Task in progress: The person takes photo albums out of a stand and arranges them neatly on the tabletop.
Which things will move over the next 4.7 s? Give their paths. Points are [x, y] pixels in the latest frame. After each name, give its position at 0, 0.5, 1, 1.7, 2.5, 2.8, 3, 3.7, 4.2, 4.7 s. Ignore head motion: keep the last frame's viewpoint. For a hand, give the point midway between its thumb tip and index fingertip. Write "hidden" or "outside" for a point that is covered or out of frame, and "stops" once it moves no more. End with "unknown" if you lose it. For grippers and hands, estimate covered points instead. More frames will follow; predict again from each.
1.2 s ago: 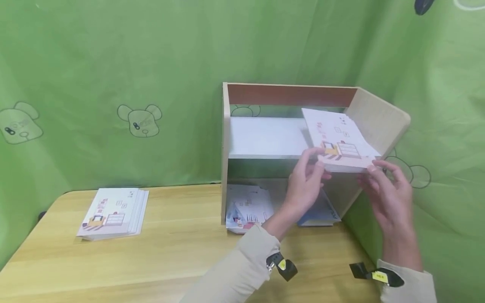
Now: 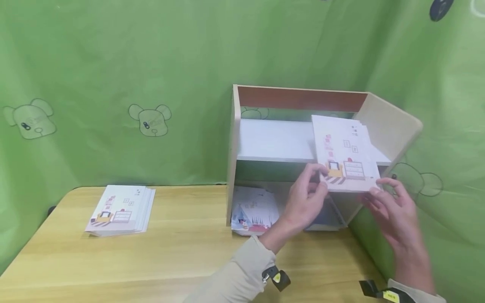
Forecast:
white photo album with yellow armchair illustration: [346, 153] [345, 158] [344, 165] [337, 175] [325, 178] [320, 178] [317, 179] [297, 179] [279, 176] [261, 174]
left hand: [338, 177] [335, 182] [333, 182] [325, 191] [310, 195] [303, 195] [300, 195] [279, 196] [261, 194] [242, 192]
right hand: [384, 187] [378, 185] [378, 188] [372, 195] [363, 197] [357, 197] [354, 197] [334, 197] [318, 195] [299, 192]

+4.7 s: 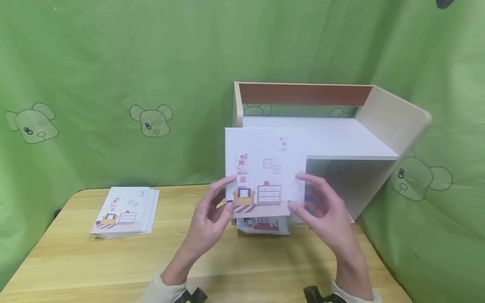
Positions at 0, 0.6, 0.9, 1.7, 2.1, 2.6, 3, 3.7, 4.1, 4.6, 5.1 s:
white photo album with yellow armchair illustration: [266, 173] [244, 173] [236, 172] [206, 169] [194, 167] [187, 166] [187, 167] [186, 170] [185, 173] [185, 178] [185, 183]
left hand: [247, 192] [225, 191] [217, 190] [184, 188] [171, 187] [166, 184] [167, 183] [169, 184] [170, 184] [173, 188] [174, 191]
right hand: [305, 190] [283, 190] [275, 190] [246, 188] [234, 187] [227, 184] [224, 184] [220, 184] [217, 186] [215, 189] [214, 193]

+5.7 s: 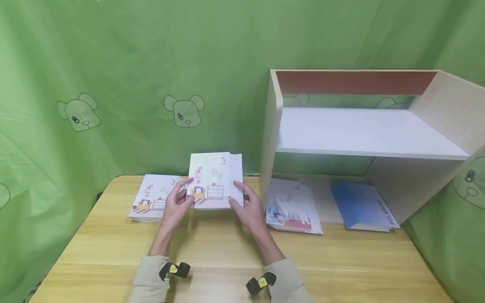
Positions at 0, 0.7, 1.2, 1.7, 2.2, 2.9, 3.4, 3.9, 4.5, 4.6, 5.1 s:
white photo album with yellow armchair illustration: [215, 181] [216, 188] [216, 191] stops
left hand: [206, 187] [207, 193] [207, 195] [208, 196] [209, 197] [208, 199] [208, 200] [209, 201] [208, 199] [208, 199] [220, 198]
right hand: [244, 190] [244, 193] [243, 197] [244, 198] [244, 199] [243, 202] [244, 203] [244, 204] [242, 204] [242, 203] [251, 206]

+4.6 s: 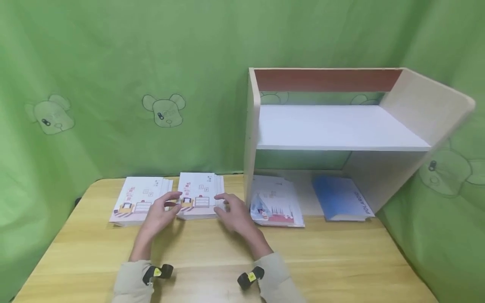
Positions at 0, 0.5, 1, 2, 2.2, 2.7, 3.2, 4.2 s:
left hand: [192, 199] [204, 197] [215, 196] [238, 202] [244, 204] [251, 202] [254, 204] [264, 210]
right hand: [227, 202] [235, 203] [247, 207] [278, 207] [286, 205] [301, 201] [311, 199] [314, 206]

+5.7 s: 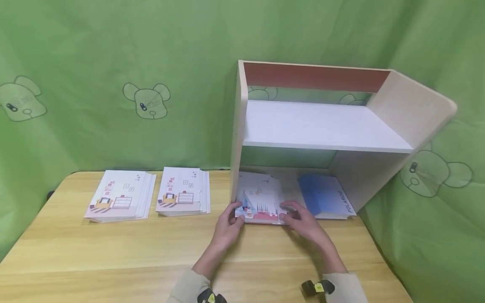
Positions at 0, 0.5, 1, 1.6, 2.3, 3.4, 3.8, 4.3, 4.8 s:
white photo album with blue tent illustration: [260, 198] [260, 199] [260, 203] [263, 208] [272, 212] [275, 207] stops
left hand: [255, 209] [255, 209] [256, 212] [257, 215] [264, 222] [266, 221] [265, 223] stops
right hand: [292, 209] [289, 211] [288, 215] [291, 216] [300, 217] [304, 218] [305, 220] stops

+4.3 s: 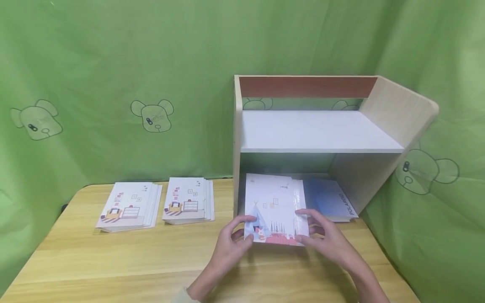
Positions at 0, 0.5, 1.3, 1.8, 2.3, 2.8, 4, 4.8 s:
white photo album with blue tent illustration: [276, 210] [275, 208] [273, 207] [269, 207] [257, 204] [245, 202] [213, 201] [193, 203]
left hand: [266, 227] [265, 228] [262, 231] [258, 232] [246, 230] [234, 229] [202, 226] [182, 226]
right hand: [307, 223] [307, 223] [305, 224] [303, 225] [291, 220] [279, 218] [250, 214] [232, 215]

